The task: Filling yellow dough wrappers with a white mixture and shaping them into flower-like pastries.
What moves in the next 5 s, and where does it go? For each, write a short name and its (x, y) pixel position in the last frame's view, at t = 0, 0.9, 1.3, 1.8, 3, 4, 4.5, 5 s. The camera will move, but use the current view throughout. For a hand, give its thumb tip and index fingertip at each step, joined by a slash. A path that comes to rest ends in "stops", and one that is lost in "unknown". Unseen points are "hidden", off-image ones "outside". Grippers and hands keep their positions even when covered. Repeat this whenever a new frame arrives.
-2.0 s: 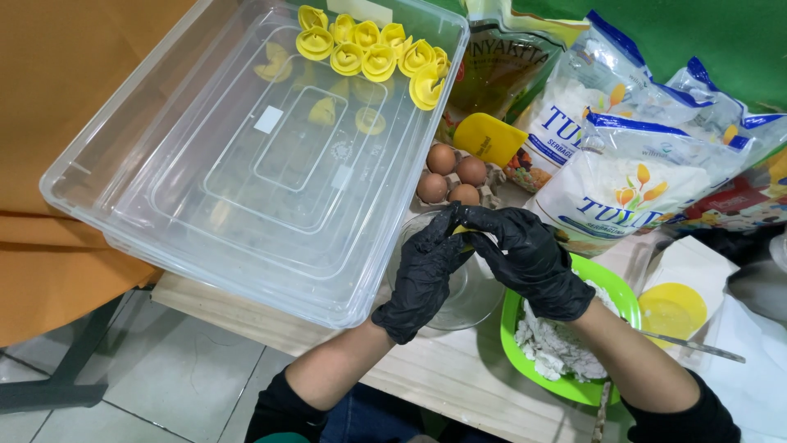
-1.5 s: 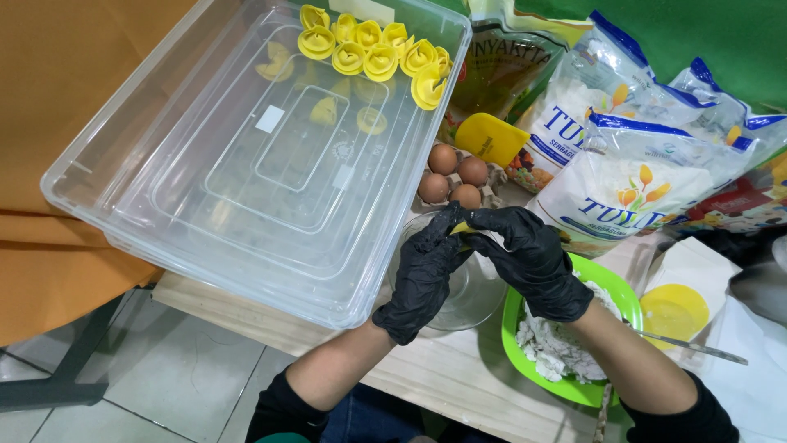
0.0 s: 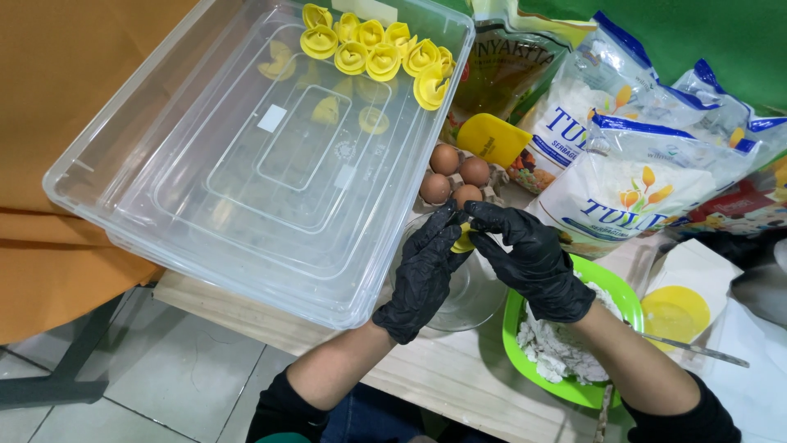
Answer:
yellow folded pastry: (464, 239) (447, 169) (398, 82) stops
yellow folded pastry: (398, 37) (398, 37) (398, 37) (398, 37) (398, 37) (386, 50) (380, 22) (409, 106)
left hand: (450, 226)/(452, 208) (428, 345)/(393, 198) (359, 51)/(372, 70) (392, 80)/(392, 78) (373, 66)/(376, 54) (355, 57)/(345, 31) (381, 42)/outside (404, 102)/(417, 79)
right hand: (474, 231)/(473, 210) (459, 153)/(462, 109) (408, 71)/(398, 47) (407, 80)/(406, 63) (401, 37)/(415, 28) (417, 36)/(407, 33) (398, 1)/outside (433, 98)/(428, 50)

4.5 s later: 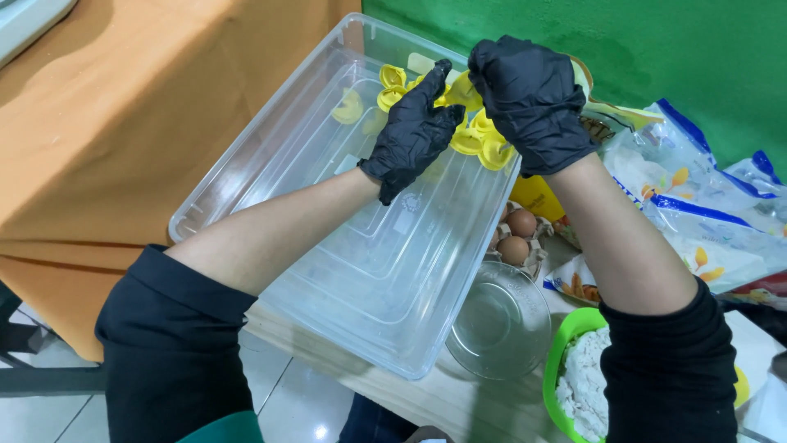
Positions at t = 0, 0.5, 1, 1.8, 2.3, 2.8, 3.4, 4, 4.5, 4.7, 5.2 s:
yellow folded pastry: (462, 92) (506, 196) (571, 332) (516, 283) (518, 290) (523, 294) (525, 302) (528, 299) (532, 309) stops
left hand: (460, 109)/(446, 65) (499, 188)/(508, 165) (559, 328)/(564, 289) (508, 270)/(503, 251) (510, 273)/(506, 258) (516, 275)/(514, 261) (524, 282)/(523, 272) (529, 284)/(522, 270) (528, 287)/(529, 276) (531, 290)/(532, 279) (536, 300)/(533, 281)
right hand: (479, 74)/(480, 74) (521, 182)/(527, 146) (590, 308)/(598, 296) (519, 316)/(525, 315) (532, 310)/(539, 306) (556, 298)/(550, 291) (554, 295)/(544, 277) (534, 291)/(545, 280) (537, 296)/(548, 288) (539, 301)/(549, 286) (544, 294)/(545, 279)

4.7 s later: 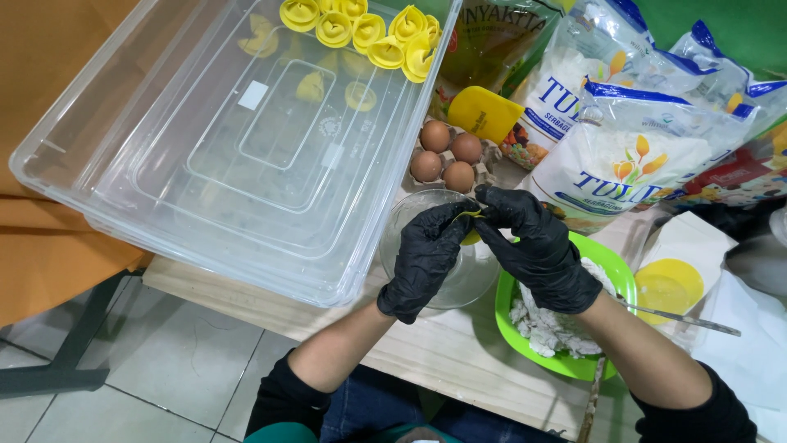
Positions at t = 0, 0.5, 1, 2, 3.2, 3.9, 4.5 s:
right hand: (475, 217)/(482, 197) (477, 207)/(475, 189) (476, 210)/(478, 174) (473, 208)/(471, 182) stops

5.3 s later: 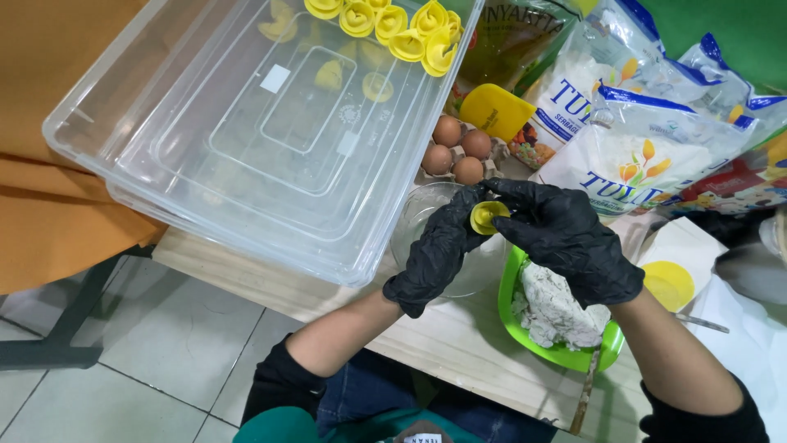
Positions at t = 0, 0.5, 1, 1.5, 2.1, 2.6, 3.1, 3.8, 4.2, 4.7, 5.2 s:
yellow folded pastry: (488, 217) (485, 209) outside outside (404, 12) stops
yellow folded pastry: (429, 20) (429, 20) (429, 20) (429, 20) (429, 20) (429, 20) (424, 18) (507, 157) (542, 239) (523, 248) (511, 232)
left hand: (488, 228)/(480, 196) (449, 235)/(457, 173) (367, 19)/outside (383, 14)/(389, 10) (370, 5)/(382, 12) (376, 27)/(386, 4) (384, 24)/outside (507, 199)/(517, 124) (552, 248)/(558, 208) (538, 255)/(536, 221) (512, 222)/(511, 204)
right hand: (485, 218)/(487, 191) (488, 195)/(471, 152) outside outside outside (442, 2)/outside outside (535, 163)/(535, 128) (551, 246)/(569, 229) (535, 248)/(544, 232) (519, 245)/(531, 227)

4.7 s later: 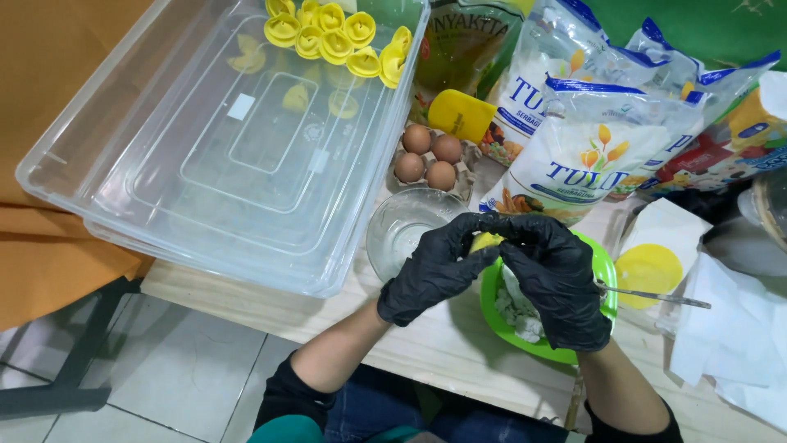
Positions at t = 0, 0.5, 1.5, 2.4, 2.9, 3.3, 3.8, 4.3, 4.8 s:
yellow folded pastry: (486, 242) (475, 229) (423, 196) (453, 219) (458, 225) (452, 212) stops
left hand: (501, 248)/(497, 214) (475, 219)/(475, 201) (416, 183)/(414, 172) (452, 203)/(453, 195) (458, 209)/(458, 200) (448, 198)/(449, 188) (445, 207)/(449, 194) (459, 206)/(460, 186) (462, 204)/(462, 192)
right hand: (502, 242)/(507, 225) (485, 241)/(494, 221) (453, 231)/(449, 225) (489, 205)/(468, 191) (484, 200)/(459, 187) (456, 214)/(464, 186) (458, 205)/(458, 187) (464, 200)/(465, 186) (457, 200)/(455, 179)

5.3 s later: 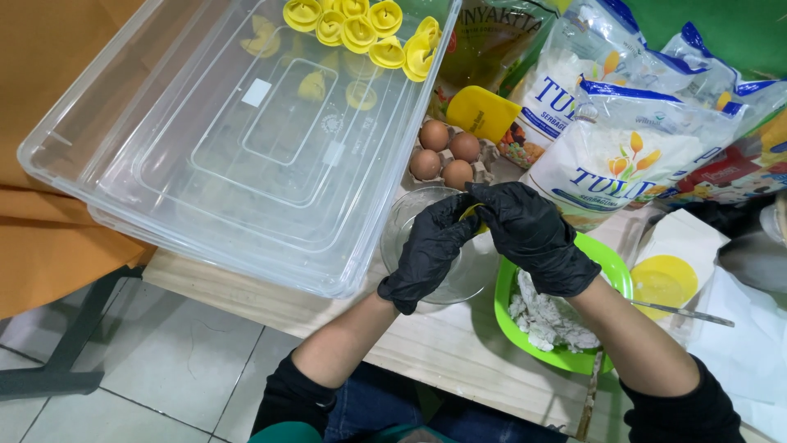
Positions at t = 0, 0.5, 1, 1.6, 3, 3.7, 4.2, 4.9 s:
yellow folded pastry: (475, 218) (476, 218) (476, 218) (483, 229) (407, 16) (400, 19) stops
yellow folded pastry: (418, 60) (418, 60) (418, 60) (418, 60) (418, 60) (418, 60) (409, 26) (424, 230)
left hand: (490, 207)/(484, 194) (482, 213)/(480, 195) (478, 209)/(475, 197) (477, 224)/(468, 193) outside outside (390, 5)/outside (428, 236)/(440, 186)
right hand: (481, 206)/(476, 188) (476, 205)/(474, 185) (476, 203)/(477, 186) (484, 209)/(482, 191) (424, 1)/outside (436, 17)/outside (425, 13)/outside (484, 198)/(493, 181)

